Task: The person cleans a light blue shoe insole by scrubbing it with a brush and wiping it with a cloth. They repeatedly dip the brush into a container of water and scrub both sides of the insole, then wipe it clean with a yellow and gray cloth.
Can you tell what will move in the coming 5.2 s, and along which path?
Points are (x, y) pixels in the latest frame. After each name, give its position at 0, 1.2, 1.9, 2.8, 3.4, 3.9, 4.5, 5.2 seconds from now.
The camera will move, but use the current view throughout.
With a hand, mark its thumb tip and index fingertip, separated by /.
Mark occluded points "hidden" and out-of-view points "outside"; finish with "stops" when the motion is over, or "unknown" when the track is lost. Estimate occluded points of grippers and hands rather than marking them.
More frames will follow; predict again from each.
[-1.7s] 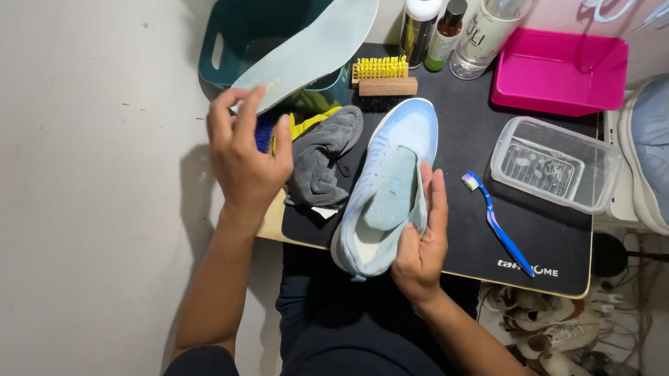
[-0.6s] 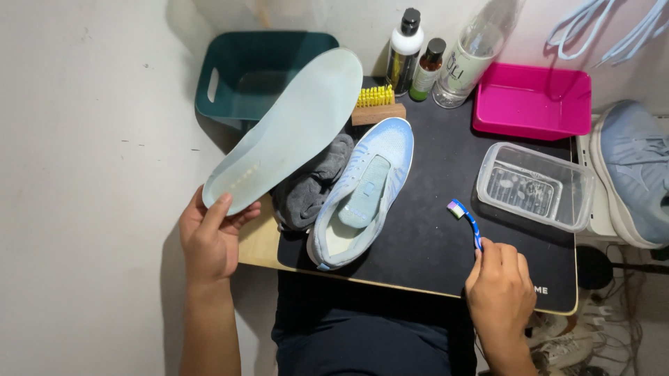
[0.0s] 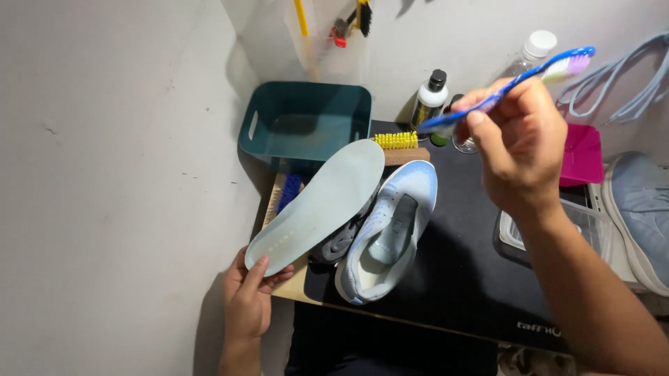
light blue insole: (319, 206) (296, 208) (321, 212) (473, 285) (471, 277) (483, 283) (479, 282) (497, 290)
wooden brush with black bristles: (406, 158) (390, 157) (399, 144) (538, 224) (542, 223) (543, 217) (572, 214) (589, 244)
light blue sneaker without laces: (388, 231) (388, 231) (388, 231) (388, 231) (388, 231) (388, 231) (393, 213) (395, 215)
left hand: (265, 257)/(271, 247) (252, 270)/(257, 259) (269, 286)/(271, 269) (409, 326)/(415, 311) (433, 330)/(428, 288) (436, 334)/(431, 306) (389, 262)/(377, 245) (458, 324)/(454, 307)
right hand: (472, 110)/(483, 105) (394, 169)/(406, 148) (395, 159)/(404, 137) (530, 239)/(551, 220) (533, 234)/(548, 215) (535, 227)/(550, 209) (569, 222)/(587, 207) (644, 248)/(602, 235)

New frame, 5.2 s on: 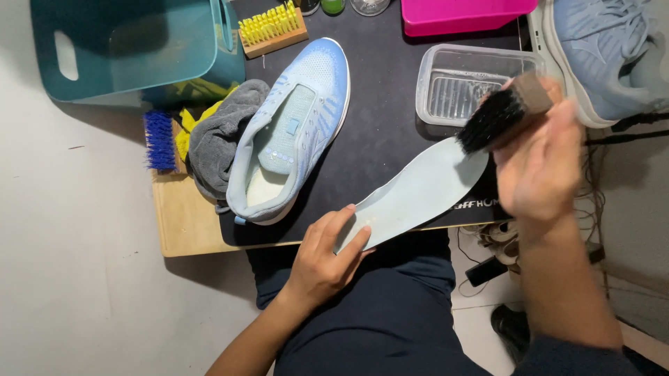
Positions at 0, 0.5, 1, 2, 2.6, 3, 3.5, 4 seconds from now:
light blue insole: (411, 195) (407, 190) (411, 192) (424, 195) (440, 194) (432, 192) (428, 180) (408, 197)
wooden brush with black bristles: (505, 113) (422, 203) (418, 216) (456, 206) (466, 212) (475, 201) hidden hidden
clear plastic water container: (476, 86) (476, 86) (476, 86) (476, 86) (487, 56) (478, 59) stops
left hand: (372, 246)/(364, 229) (368, 240)/(364, 233) (363, 237)/(360, 234) (406, 245)/(388, 226) (448, 95)/(461, 104) (410, 227)/(405, 203) (405, 234)/(388, 191) (402, 233)/(376, 198)
right hand: (569, 105)/(519, 97) (403, 201)/(415, 181) (404, 225)/(411, 205) (438, 200)/(452, 194) (447, 205)/(459, 198) (456, 194)/(470, 187) (392, 199)/(401, 188) (416, 177)/(425, 170)

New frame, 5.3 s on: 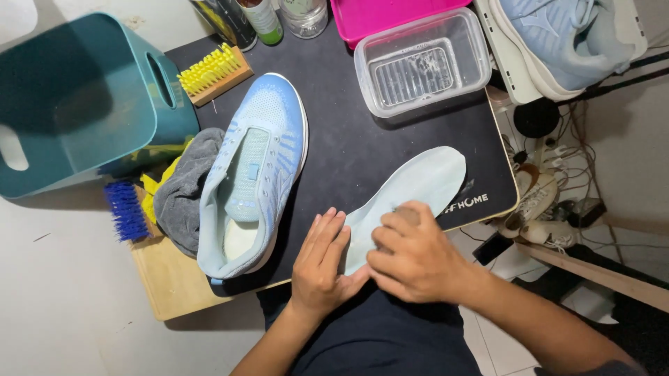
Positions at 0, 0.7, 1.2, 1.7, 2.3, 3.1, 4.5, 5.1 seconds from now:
light blue insole: (395, 205) (400, 205) (397, 205) (397, 202) (399, 205) (404, 208) (416, 194) (400, 213)
left hand: (378, 261)/(347, 231) (376, 259)/(351, 228) (392, 263)/(354, 227) (384, 255)/(356, 224) (384, 255)/(357, 226) (388, 262)/(359, 227) (382, 273)/(366, 227) (383, 266)/(363, 233)
right hand: (366, 266)/(383, 262) (359, 268)/(382, 265) (417, 190)/(433, 189) (402, 194)/(421, 196) (428, 187)/(441, 186) (416, 203)/(436, 202) (359, 266)/(383, 252) (408, 164)/(430, 158)

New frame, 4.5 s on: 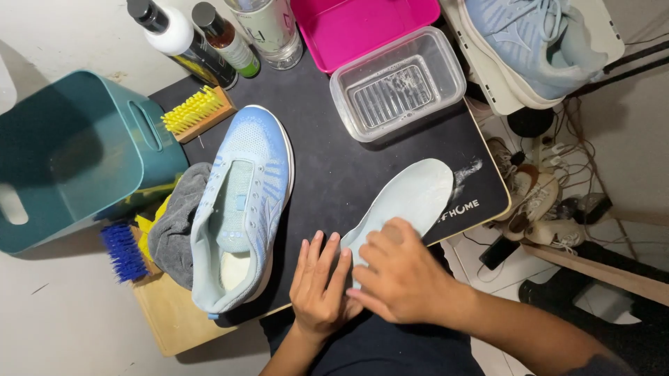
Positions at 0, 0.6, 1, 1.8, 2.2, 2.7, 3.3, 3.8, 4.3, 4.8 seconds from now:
light blue insole: (395, 214) (381, 234) (367, 236) (385, 219) (381, 231) (364, 241) (390, 213) (381, 229) (367, 240) (369, 237)
left hand: (365, 297)/(348, 250) (368, 289)/(346, 257) (364, 290)/(345, 254) (357, 289)/(345, 254) (373, 284)/(337, 258) (338, 304)/(322, 272) (327, 309)/(321, 272) (324, 306)/(320, 273) (329, 308)/(320, 270) (329, 313)/(319, 270)
right hand: (345, 291)/(368, 274) (386, 185)/(405, 177) (366, 230)/(385, 220) (343, 285)/(357, 271) (412, 180)/(434, 178) (359, 247)/(356, 233) (335, 252)/(349, 245) (321, 298)/(331, 285) (370, 214)/(374, 210) (396, 174)/(410, 177)

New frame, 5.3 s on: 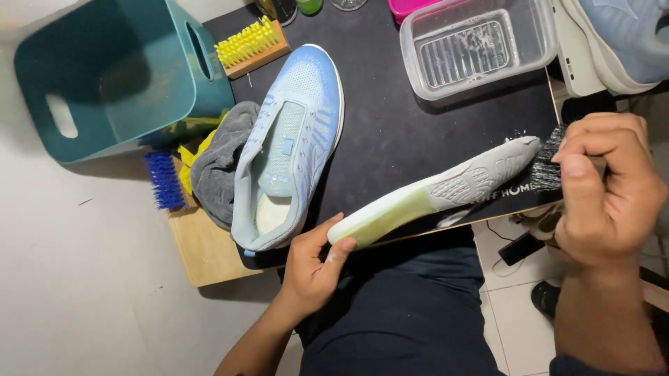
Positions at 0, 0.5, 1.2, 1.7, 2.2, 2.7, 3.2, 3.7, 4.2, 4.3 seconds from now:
light blue insole: (434, 193) (413, 177) (408, 177) (435, 193) (429, 195) (431, 191) (459, 176) (433, 194) (437, 193) (445, 179)
wooden brush with black bristles: (556, 162) (565, 173) (557, 172) (542, 172) hidden hidden hidden hidden hidden hidden
left hand: (348, 241)/(347, 218) (337, 240)/(356, 241) (332, 238)/(356, 245) (357, 251)/(360, 233) (387, 230)/(390, 206) (404, 237)/(389, 204) (394, 242)/(387, 210) (402, 243)/(387, 211) (403, 242)/(390, 209) (396, 243)/(390, 210)
right hand: (575, 149)/(561, 163) (590, 165)/(568, 170) (586, 163)/(564, 168) (565, 158)/(547, 167) (447, 167)/(461, 162) (456, 140)/(479, 142) (377, 214)/(394, 214) (448, 180)/(461, 180) (464, 173)/(479, 174) (415, 220)/(431, 218)

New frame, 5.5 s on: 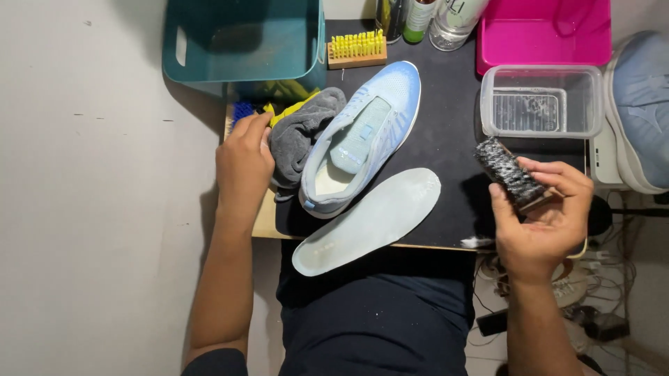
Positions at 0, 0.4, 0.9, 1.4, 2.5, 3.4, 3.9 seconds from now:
light blue insole: (371, 221) (371, 221) (371, 221) hidden (444, 186) (446, 181) (426, 194)
wooden brush with black bristles: (512, 175) (544, 192) stops
yellow and gray cloth: (284, 109) (288, 110) (279, 105) (380, 175) (464, 209) (455, 206) (476, 184)
left hand: (262, 134)/(270, 114) (279, 120)/(271, 108) (229, 83)/(227, 72) (379, 309)/(376, 287) (420, 232)/(413, 201) (406, 235)/(399, 222) (406, 235)/(398, 226)
right hand: (494, 182)/(536, 178) (524, 196)/(587, 186) (428, 230)/(464, 206) (391, 252)/(490, 176) (454, 211)/(471, 205) (416, 211)/(420, 184) (439, 161)/(443, 154)

